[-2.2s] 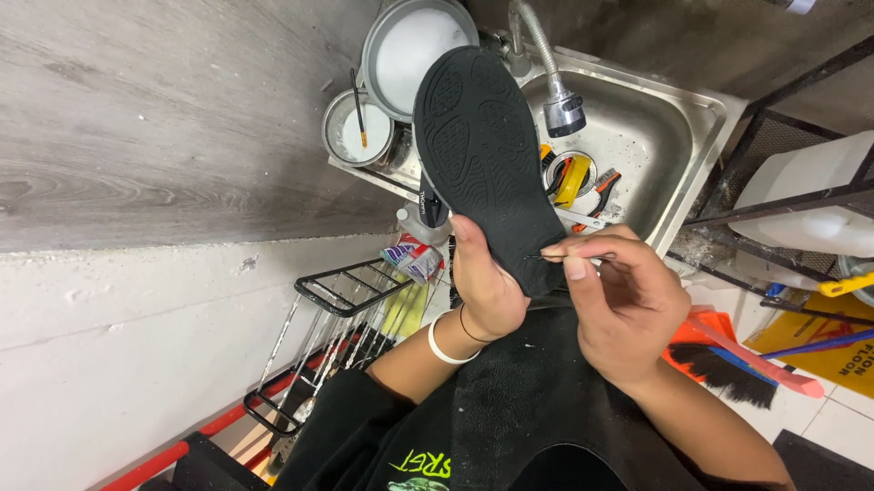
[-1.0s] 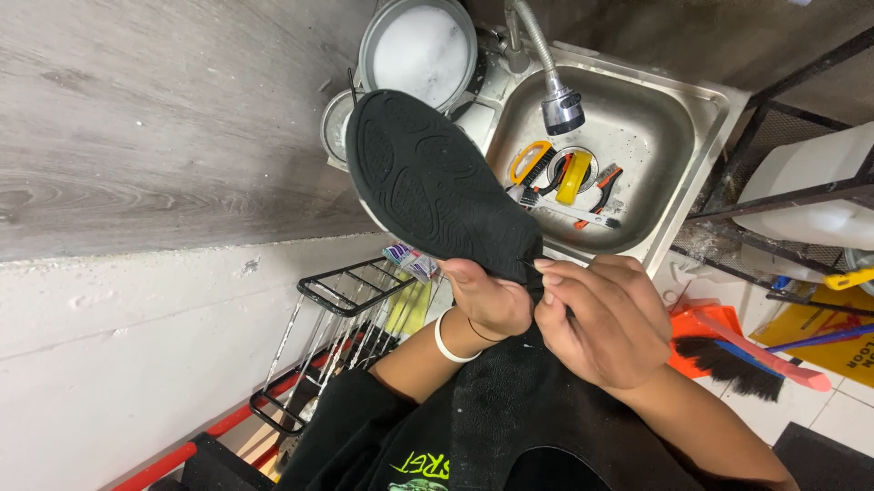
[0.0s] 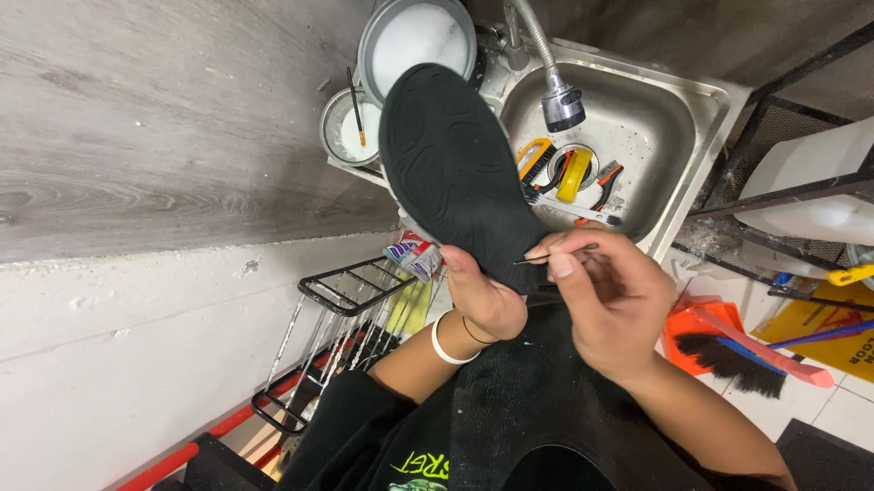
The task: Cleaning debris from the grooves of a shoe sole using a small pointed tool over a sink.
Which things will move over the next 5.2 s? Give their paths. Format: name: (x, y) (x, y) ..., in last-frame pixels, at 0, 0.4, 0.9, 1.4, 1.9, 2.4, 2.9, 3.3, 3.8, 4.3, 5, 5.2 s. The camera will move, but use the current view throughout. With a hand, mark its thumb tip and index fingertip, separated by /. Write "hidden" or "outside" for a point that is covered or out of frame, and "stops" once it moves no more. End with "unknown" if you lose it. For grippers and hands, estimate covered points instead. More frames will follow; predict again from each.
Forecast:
black-soled water shoe: (457, 170) (469, 163) (470, 161) (547, 196) (581, 193) (576, 194) (582, 193) (577, 190) (575, 197) (578, 213) stops
thin pointed metal pick: (552, 255) (556, 254) (551, 260) (616, 249) (613, 219) (594, 207) (596, 200) (595, 216) (635, 184) (709, 163) (691, 163) (681, 170)
left hand: (478, 272)/(456, 249) (460, 256)/(455, 215) (444, 235)/(468, 189) (528, 275)/(534, 225) (531, 247)/(523, 229) (547, 247)/(524, 235) (552, 243)/(532, 232) (542, 233)/(535, 216) (553, 255)/(520, 235) (544, 267)/(521, 244) (552, 280)/(509, 264) (558, 274)/(512, 265)
right hand: (561, 255)/(553, 250) (562, 254)/(558, 251) (554, 256)/(550, 254) (656, 239)/(648, 239) (655, 225)/(649, 230) (630, 212)/(608, 211) (629, 205)/(613, 204) (631, 211)/(616, 213) (674, 183)/(669, 184) (753, 169)/(738, 168) (704, 160)/(689, 157) (697, 165)/(688, 164)

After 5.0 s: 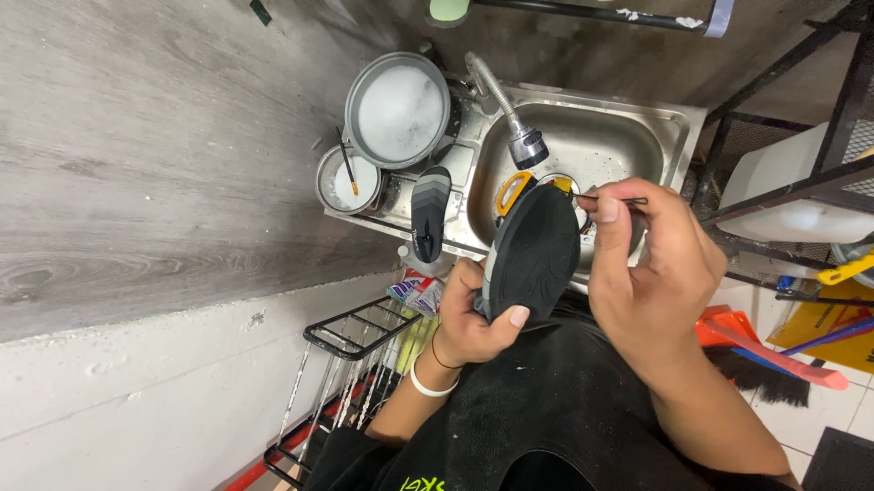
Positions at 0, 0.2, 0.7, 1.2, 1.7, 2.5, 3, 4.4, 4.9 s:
black-soled water shoe: (533, 254) (535, 250) (509, 245) (514, 254) (527, 257) (541, 273) (532, 258) (490, 238) (481, 231)
thin pointed metal pick: (608, 199) (604, 205) (613, 201) (570, 194) (578, 209) (582, 207) (599, 200) (555, 239) (602, 224)
left hand: (519, 309)/(482, 298) (523, 303)/(482, 299) (501, 292)/(468, 288) (499, 301)/(469, 292) (511, 301)/(473, 298) (544, 304)/(517, 231) (524, 280)/(516, 219) (484, 257)/(464, 204) (466, 242)/(466, 201)
right hand: (616, 197)/(607, 194) (615, 200)/(611, 199) (634, 200)/(625, 195) (604, 193)/(591, 194) (600, 204)/(584, 207) (612, 213)/(604, 209) (624, 199)/(610, 194) (565, 237)/(559, 233) (609, 222)/(605, 218)

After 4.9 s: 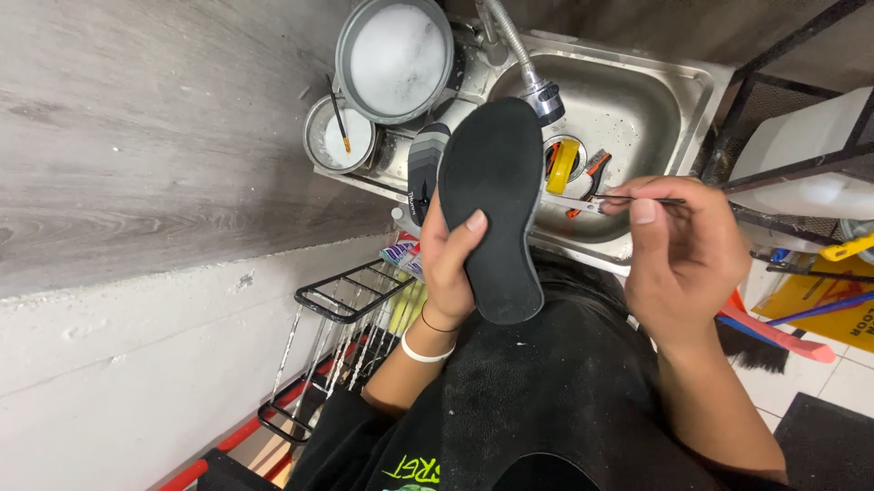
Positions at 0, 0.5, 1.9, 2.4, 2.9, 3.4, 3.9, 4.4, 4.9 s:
black-soled water shoe: (494, 202) (478, 185) (459, 181) (463, 183) (457, 178) (455, 179) (446, 169) (450, 179) (441, 174)
thin pointed metal pick: (636, 199) (548, 268) (541, 262) (513, 255) (524, 254) (513, 256) (526, 247) (508, 239) (529, 246)
left hand: (478, 214)/(477, 167) (469, 180)/(464, 158) (443, 177)/(438, 156) (449, 173)/(447, 161) (445, 171)/(443, 157) (444, 176)/(441, 158) (435, 176)/(426, 149) (437, 179)/(435, 163) (428, 179)/(424, 157)
right hand: (645, 197)/(639, 191) (562, 268)/(549, 265) (561, 263)/(542, 265) (532, 255)/(514, 257) (540, 246)/(523, 251) (527, 255)/(509, 261) (535, 244)/(521, 239) (522, 240)/(506, 236) (541, 239)/(525, 237)

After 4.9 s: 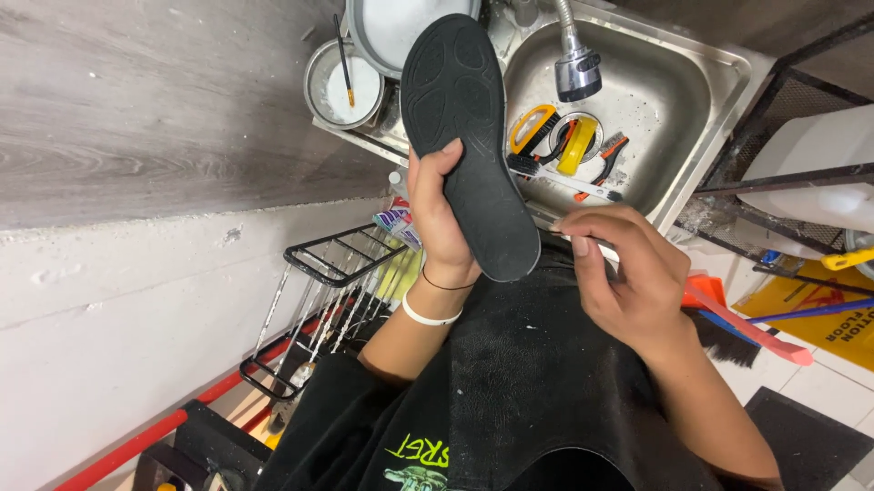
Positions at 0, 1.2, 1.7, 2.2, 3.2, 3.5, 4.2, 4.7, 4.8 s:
black-soled water shoe: (468, 145) (452, 151) (446, 151) (441, 157) (444, 152) (456, 148) (463, 146) stops
thin pointed metal pick: (565, 236) (543, 278) (540, 248) (540, 248) (548, 258) (528, 267) (535, 273) (515, 265) (514, 266)
left hand: (454, 148)/(451, 123) (447, 176)/(431, 143) (445, 176)/(433, 142) (443, 190)/(424, 158) (422, 165)/(402, 131) (436, 160)/(425, 132) (444, 156)/(437, 124) (447, 156)/(446, 131) (445, 159)/(444, 136)
right hand: (579, 230)/(561, 226) (544, 269)/(530, 269) (555, 242)/(544, 239) (562, 244)/(551, 242) (570, 254)/(556, 252) (543, 266)/(526, 265) (546, 264)/(527, 267) (530, 267)/(511, 269) (529, 270)/(508, 272)

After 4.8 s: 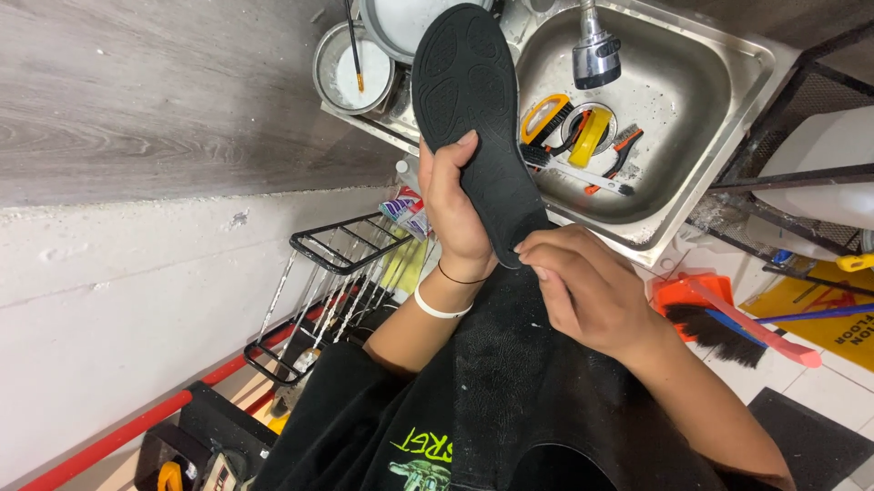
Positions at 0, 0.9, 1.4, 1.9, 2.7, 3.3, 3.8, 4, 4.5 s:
black-soled water shoe: (481, 134) (479, 133) (474, 135) (473, 133) (461, 128) (459, 125) (467, 135) (460, 129) (470, 129)
thin pointed metal pick: (526, 255) (518, 259) (536, 249) (529, 260) (544, 233) (542, 239) (521, 268) (542, 259) (537, 246)
left hand: (457, 145)/(456, 121) (459, 142)/(456, 116) (453, 140)/(452, 115) (451, 139)/(449, 117) (445, 140)/(437, 113) (441, 143)/(428, 112) (454, 143)/(463, 122) (443, 131)/(455, 121) (456, 133)/(462, 117)
right hand: (542, 260)/(519, 261) (534, 262)/(512, 262) (555, 243)/(538, 242) (540, 250)/(517, 252) (562, 223)/(548, 221) (550, 231)/(536, 230) (538, 255)/(517, 262) (556, 248)/(535, 250) (548, 238)/(530, 237)

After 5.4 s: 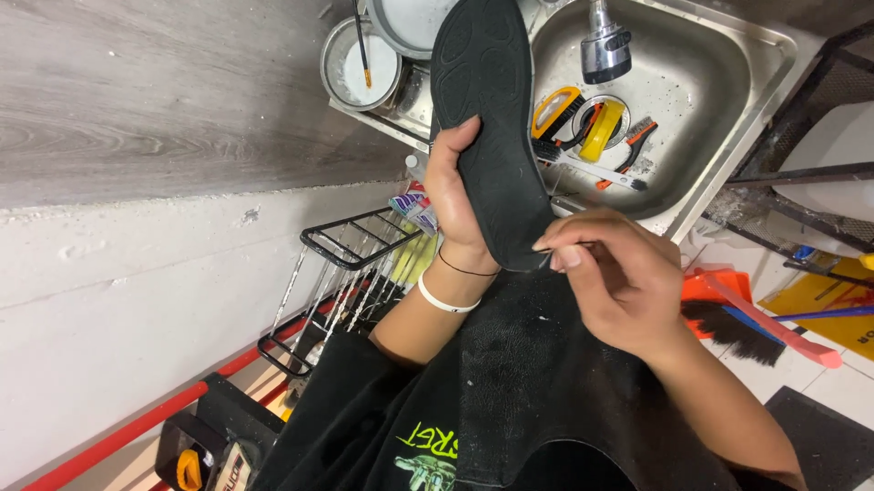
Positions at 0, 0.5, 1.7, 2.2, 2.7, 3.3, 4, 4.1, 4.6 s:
black-soled water shoe: (492, 131) (493, 135) (484, 141) (418, 160) (417, 161) (410, 168) (428, 153) stops
thin pointed metal pick: (560, 248) (527, 258) (542, 267) (560, 257) (560, 249) (574, 248) (565, 258) (563, 259) (547, 274)
left hand: (473, 123)/(492, 122) (481, 130)/(491, 118) (473, 135)/(487, 127) (405, 187)/(389, 150) (410, 197)/(383, 160) (406, 209)/(394, 162) (423, 182)/(393, 135) (425, 182)/(394, 133) (430, 187)/(394, 150)
right hand: (569, 242)/(548, 244) (544, 254)/(523, 252) (562, 262)/(544, 263) (584, 261)/(575, 256) (583, 254)/(571, 252) (576, 242)/(565, 240) (578, 254)/(567, 254) (576, 255)/(565, 256) (556, 271)/(546, 269)

